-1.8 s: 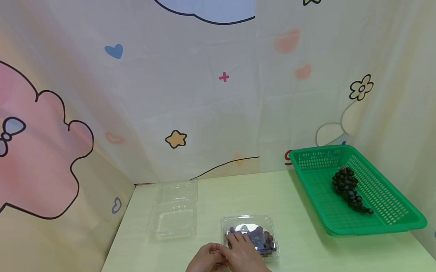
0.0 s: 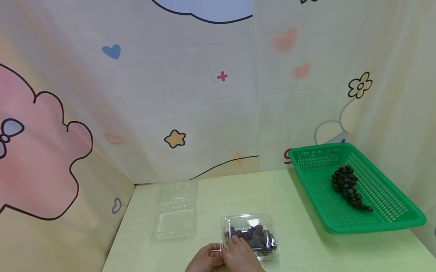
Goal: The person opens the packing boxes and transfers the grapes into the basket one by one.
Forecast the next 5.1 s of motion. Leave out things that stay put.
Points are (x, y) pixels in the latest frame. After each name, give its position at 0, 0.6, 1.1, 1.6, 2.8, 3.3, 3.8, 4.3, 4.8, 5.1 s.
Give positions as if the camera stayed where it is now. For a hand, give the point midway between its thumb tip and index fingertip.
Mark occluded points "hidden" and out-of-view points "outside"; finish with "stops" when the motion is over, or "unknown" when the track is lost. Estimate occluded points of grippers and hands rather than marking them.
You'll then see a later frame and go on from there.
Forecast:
right hand: (226, 248) (227, 248) (226, 249) (227, 245) (245, 236) (248, 236) (252, 236) (260, 233) stops

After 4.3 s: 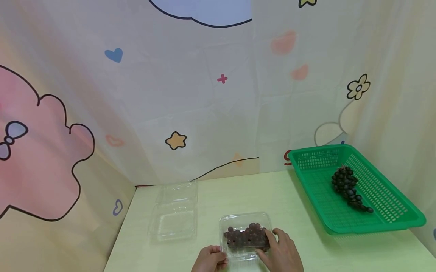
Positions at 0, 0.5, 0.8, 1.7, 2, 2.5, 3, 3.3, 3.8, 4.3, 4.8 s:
clear plastic clamshell box: (246, 237) (246, 237) (247, 237) (246, 237) (246, 237) (247, 237) (247, 236) (246, 235) (246, 234) (246, 232) (246, 228)
right hand: (260, 234) (261, 235) (261, 236) (263, 231) (263, 228) (265, 218) (265, 208) (265, 204) (264, 201) stops

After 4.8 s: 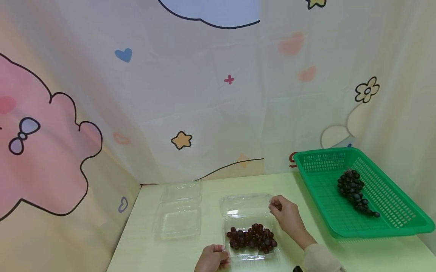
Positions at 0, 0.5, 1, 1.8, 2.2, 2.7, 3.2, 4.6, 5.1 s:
left hand: (229, 244) (229, 244) (230, 244) (229, 244) (229, 244) (230, 244) (230, 243) (225, 220) (226, 221)

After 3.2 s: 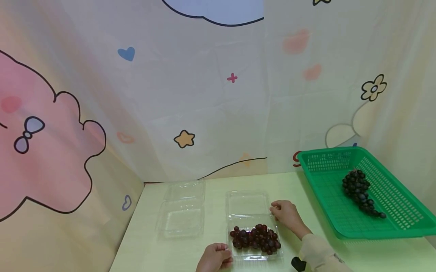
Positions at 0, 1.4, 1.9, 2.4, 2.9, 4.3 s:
left hand: (232, 243) (228, 219) stops

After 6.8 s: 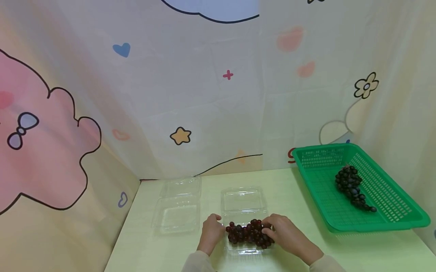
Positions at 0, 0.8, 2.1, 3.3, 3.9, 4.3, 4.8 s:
bunch of red grapes: (250, 233) (250, 234) (248, 231) (249, 227) (252, 223) (253, 220) (254, 216)
right hand: (261, 223) (264, 226) (261, 218) (254, 207) (253, 203) (253, 200) (253, 197)

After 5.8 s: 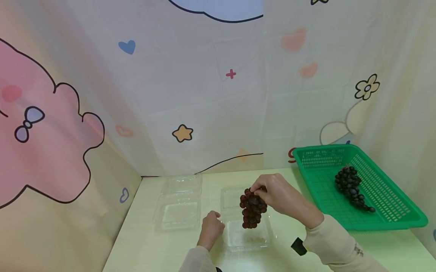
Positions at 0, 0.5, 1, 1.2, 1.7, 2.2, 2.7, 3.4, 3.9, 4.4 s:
bunch of red grapes: (253, 208) (252, 206) (259, 203) (263, 202) (272, 199) (284, 197) (300, 191) (319, 183) (331, 180) (345, 179)
right hand: (254, 188) (254, 186) (260, 184) (263, 184) (274, 180) (285, 177) (302, 172) (324, 164) (336, 161) (350, 159)

